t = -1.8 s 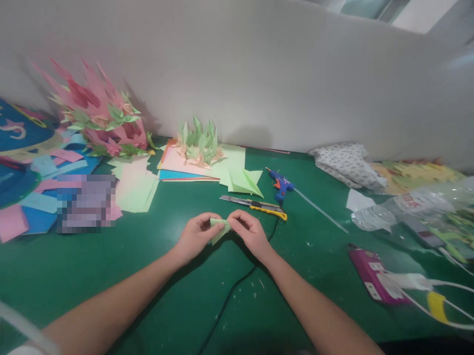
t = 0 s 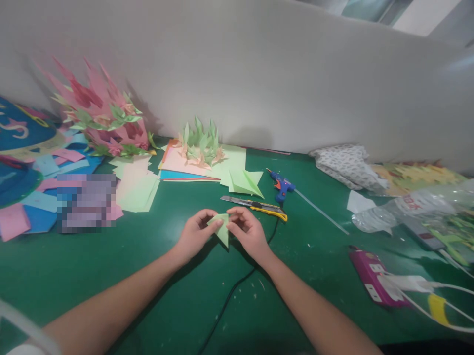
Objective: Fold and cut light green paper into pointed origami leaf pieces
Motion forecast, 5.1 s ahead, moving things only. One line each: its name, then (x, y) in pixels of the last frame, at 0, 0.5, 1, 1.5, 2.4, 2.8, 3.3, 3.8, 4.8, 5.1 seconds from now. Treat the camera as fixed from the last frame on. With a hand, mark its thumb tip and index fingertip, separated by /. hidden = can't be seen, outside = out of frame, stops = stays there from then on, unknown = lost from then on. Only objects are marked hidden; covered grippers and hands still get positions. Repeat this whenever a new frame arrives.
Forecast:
small folded light green paper: (221, 228) (221, 217) (219, 215) (219, 216) (217, 217) (218, 218) (220, 219) stops
left hand: (224, 221)/(220, 221) (221, 217)/(216, 213) (215, 215)/(210, 215) (218, 216)/(216, 212) (221, 223)/(220, 216) (219, 224)/(222, 218) (222, 224)/(224, 220) (220, 224)/(224, 221) (223, 221)/(222, 221) (224, 220)/(221, 219)
right hand: (228, 224)/(228, 216) (228, 225)/(231, 220) (230, 222)/(232, 220) (229, 224)/(231, 223) (226, 226)/(224, 227) (225, 225)/(224, 228) (225, 226)/(225, 229) (228, 223)/(227, 226) stops

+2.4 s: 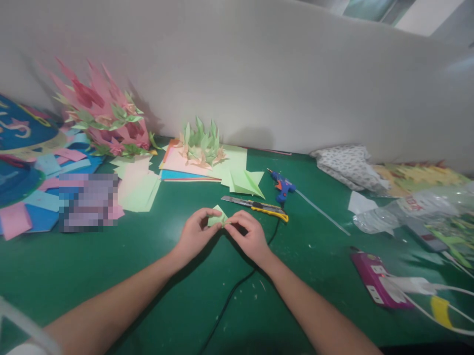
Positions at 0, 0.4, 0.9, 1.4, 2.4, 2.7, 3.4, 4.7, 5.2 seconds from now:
small folded light green paper: (218, 217) (219, 218) (220, 219) (221, 221) (221, 221) (222, 220) (221, 222) (222, 225) (221, 226)

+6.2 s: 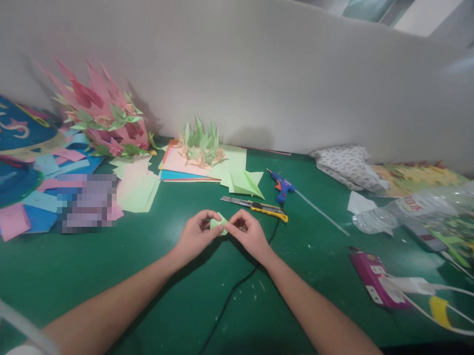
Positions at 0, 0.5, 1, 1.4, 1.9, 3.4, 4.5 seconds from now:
left hand: (227, 226)/(220, 221) (224, 226)/(221, 221) (223, 228)/(223, 222) (226, 229)/(223, 222) (225, 223)/(218, 216) (228, 232)/(227, 214) (223, 223)/(219, 215)
right hand: (226, 225)/(232, 226) (226, 225)/(227, 226) (225, 226)/(228, 230) (225, 225)/(230, 229) (226, 228)/(229, 238) (234, 221)/(237, 234) (229, 225)/(225, 223)

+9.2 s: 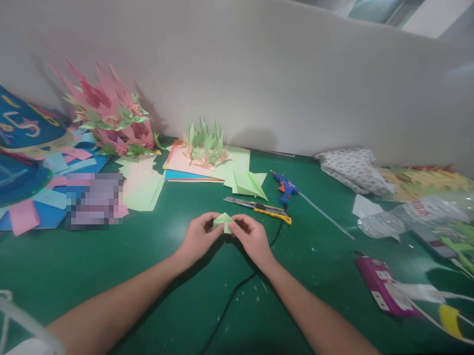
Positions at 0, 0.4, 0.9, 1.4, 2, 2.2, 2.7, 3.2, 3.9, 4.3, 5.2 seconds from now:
left hand: (227, 225)/(226, 221) (229, 227)/(227, 223) (231, 228)/(228, 225) (228, 221)/(226, 225) (223, 215)/(218, 210) (225, 218)/(219, 217) (224, 218)/(217, 215) (224, 220)/(222, 217) (226, 220)/(221, 218) (228, 222)/(224, 221) (230, 224)/(225, 223)

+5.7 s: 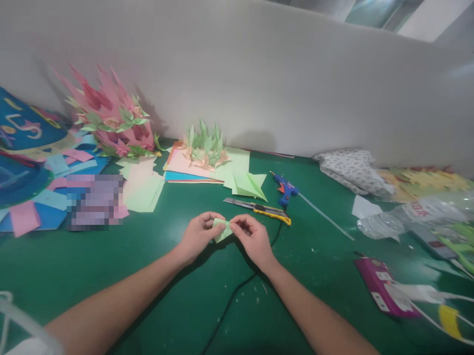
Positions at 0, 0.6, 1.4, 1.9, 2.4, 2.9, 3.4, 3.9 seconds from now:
small folded light green paper: (223, 230) (222, 231) (225, 222) (229, 224) (229, 224) (232, 223) (230, 226) (230, 227)
left hand: (228, 223)/(224, 222) (230, 226)/(223, 218) (227, 224)/(218, 214) (225, 221)/(218, 219) (228, 233)/(229, 217) (223, 227)/(225, 222) (227, 228)/(226, 223) (227, 228)/(225, 225)

